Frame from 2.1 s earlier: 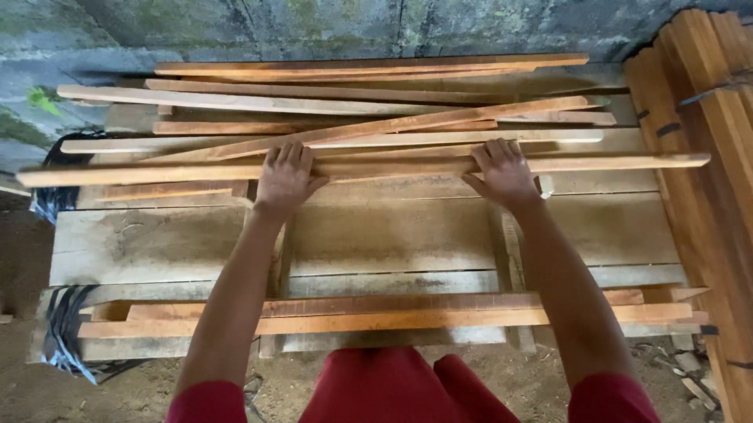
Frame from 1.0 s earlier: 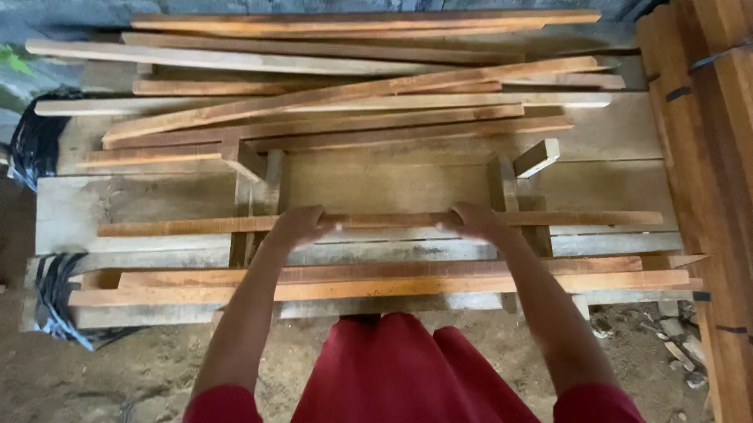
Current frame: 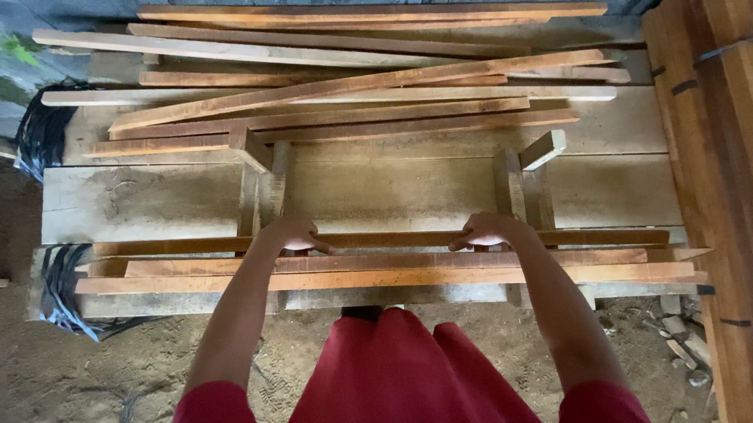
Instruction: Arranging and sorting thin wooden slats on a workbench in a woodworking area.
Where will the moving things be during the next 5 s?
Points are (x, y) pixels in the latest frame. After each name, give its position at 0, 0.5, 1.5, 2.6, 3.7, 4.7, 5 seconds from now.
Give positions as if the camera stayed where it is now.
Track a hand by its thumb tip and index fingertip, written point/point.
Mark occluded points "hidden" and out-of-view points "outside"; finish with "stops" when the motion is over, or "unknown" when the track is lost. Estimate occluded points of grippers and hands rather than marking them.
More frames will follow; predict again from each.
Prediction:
long golden-brown wooden slat: (382, 241) (375, 221) (371, 237) (376, 221) (381, 255) stops
long reddish-brown wooden slat: (335, 132) (335, 132) (335, 132) (335, 132) (335, 132) (342, 121) (332, 100)
left hand: (332, 249)/(310, 248) (309, 229)/(305, 216) (332, 240)/(327, 232) (321, 221)/(310, 218) (335, 145)/(327, 129) (323, 126)/(318, 122) (314, 109)/(301, 93)
right hand: (459, 246)/(472, 250) (461, 225)/(461, 211) (429, 237)/(433, 228) (462, 213)/(481, 213) (460, 136)/(462, 101) (462, 123)/(465, 113) (473, 108)/(469, 94)

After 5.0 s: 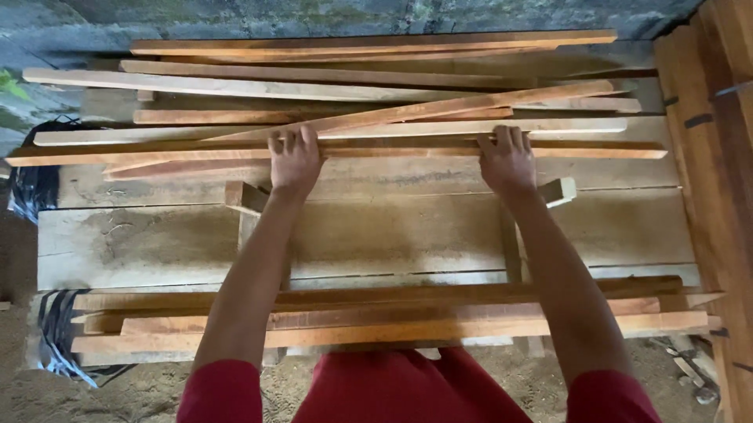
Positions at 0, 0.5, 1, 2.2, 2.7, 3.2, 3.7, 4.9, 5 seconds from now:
long reddish-brown wooden slat: (339, 149) (349, 185) (376, 230) (383, 300) (380, 306) (384, 293) (375, 282) (374, 275) (374, 275)
left hand: (315, 147)/(302, 132) (336, 187)/(323, 172) (317, 235)/(305, 219) (344, 301)/(333, 297) (318, 306)/(314, 306) (355, 295)/(364, 283) (309, 289)/(307, 279) (330, 177)/(323, 174) (320, 164)/(315, 155)
right hand: (482, 151)/(479, 137) (457, 200)/(467, 172) (448, 229)/(448, 207) (459, 305)/(458, 295) (474, 308)/(472, 301) (433, 304)/(428, 291) (483, 290)/(484, 279) (449, 177)/(459, 167) (453, 157)/(457, 139)

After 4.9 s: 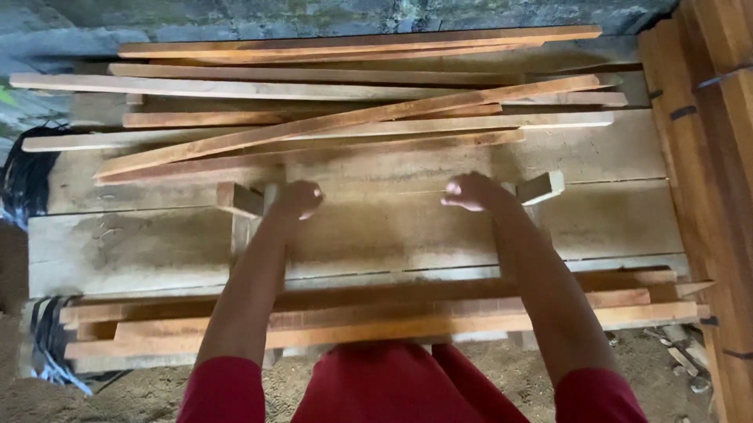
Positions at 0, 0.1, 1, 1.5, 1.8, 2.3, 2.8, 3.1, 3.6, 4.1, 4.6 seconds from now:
shorter orange-brown wooden slat: (313, 155) (313, 155) (348, 167) (340, 159) (337, 169) (350, 215) (347, 237) (354, 243) (367, 278) (365, 279) (359, 286)
left hand: (322, 202)/(315, 198) (312, 188)/(308, 178) (326, 163)/(316, 152) (302, 169)/(289, 156) (286, 190)/(269, 173) (292, 249)/(282, 220) (308, 269)/(294, 247) (296, 265)/(295, 237) (331, 300)/(319, 281) (329, 306)/(314, 284) (304, 317)/(288, 295)
right hand: (440, 204)/(450, 193) (444, 184)/(448, 165) (458, 176)/(461, 161) (480, 154)/(483, 148) (440, 204)/(451, 171) (434, 230)/(447, 212) (431, 268)/(440, 240) (439, 270)/(447, 235) (448, 291)/(451, 277) (444, 304)/(448, 287) (447, 313)/(451, 292)

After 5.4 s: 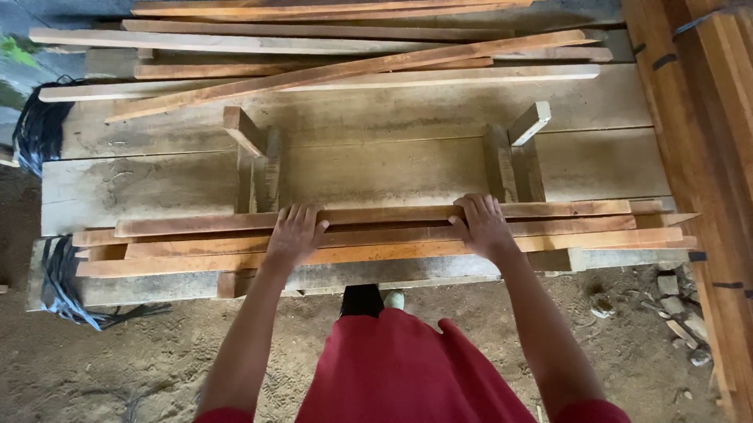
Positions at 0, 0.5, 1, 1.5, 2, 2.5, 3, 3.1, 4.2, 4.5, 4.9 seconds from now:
shorter orange-brown wooden slat: (374, 216) (378, 222) (366, 227) (359, 225) (369, 221) (370, 220) (375, 212) (375, 210) (372, 212) (380, 213) (372, 213)
left hand: (325, 220)/(313, 214) (334, 226)/(322, 221) (354, 233)/(342, 224) (354, 281)/(333, 214) (342, 262)/(342, 212) (344, 260)/(348, 211) (347, 250)/(351, 205) (350, 248)/(352, 203) (359, 210)/(350, 209) (359, 217)/(327, 229) (355, 221)/(321, 227)
right hand: (453, 220)/(456, 207) (448, 227)/(455, 214) (401, 233)/(409, 219) (409, 268)/(410, 210) (423, 262)/(418, 210) (429, 261)/(424, 209) (431, 252)/(427, 203) (431, 249)/(427, 200) (422, 219)/(421, 200) (426, 220)/(448, 216) (419, 221)/(447, 216)

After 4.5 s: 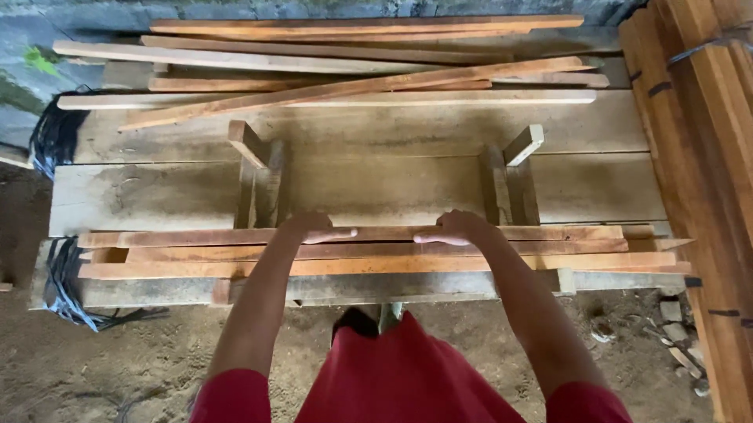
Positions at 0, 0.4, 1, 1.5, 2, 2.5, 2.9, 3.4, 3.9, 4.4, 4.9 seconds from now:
shorter orange-brown wooden slat: (374, 234) (367, 232) (363, 231) (366, 223) (368, 214) (354, 208) (364, 204) (373, 195) (365, 182) stops
left hand: (354, 236)/(322, 245) (349, 239)/(317, 244) (353, 233)/(320, 242) (356, 226)/(323, 232) (354, 216)/(339, 215) (290, 218)/(282, 209) (295, 211)/(296, 194) (299, 208)/(302, 189) (335, 181)/(336, 167) (316, 182)/(317, 158) (294, 193)/(290, 170)
right hand: (418, 243)/(441, 241) (411, 244)/(439, 241) (416, 241)/(440, 238) (418, 232)/(442, 232) (425, 217)/(435, 211) (462, 222)/(473, 214) (471, 221)/(478, 214) (479, 213)/(485, 203) (446, 186)/(444, 166) (445, 188)/(441, 159) (464, 201)/(467, 174)

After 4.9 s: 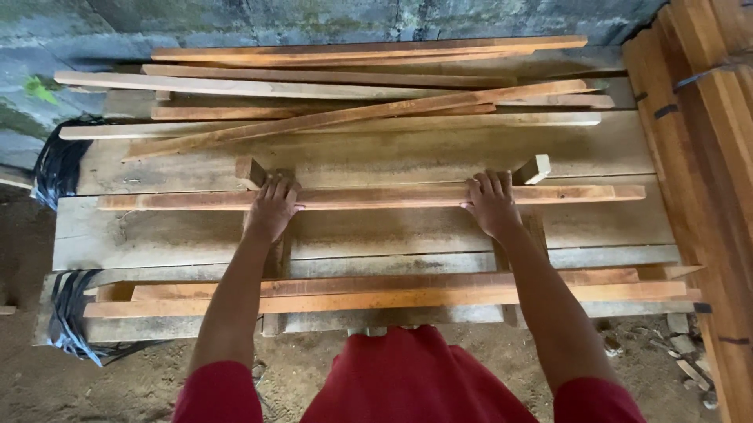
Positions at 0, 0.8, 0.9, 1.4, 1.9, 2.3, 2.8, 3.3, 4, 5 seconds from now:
stack of orange slats with a pointed tip: (385, 284) (385, 284) (385, 284) (385, 284) (379, 279) (364, 280) (365, 264) (366, 245) (381, 240) (373, 192)
left hand: (296, 208)/(291, 186) (287, 209)/(245, 193) (286, 209)/(246, 192) (299, 232)/(286, 226) (333, 260)/(317, 261) (333, 263)/(307, 266) (326, 252)/(302, 255) (306, 250)/(301, 239) (315, 242)/(316, 221) (311, 223)/(316, 192)
right hand: (467, 204)/(469, 178) (509, 219)/(553, 195) (509, 213)/(550, 196) (494, 214)/(500, 211) (455, 243)/(475, 260) (439, 239)/(472, 260) (431, 232)/(456, 242) (448, 236)/(454, 226) (454, 240)/(461, 220) (434, 200)/(433, 187)

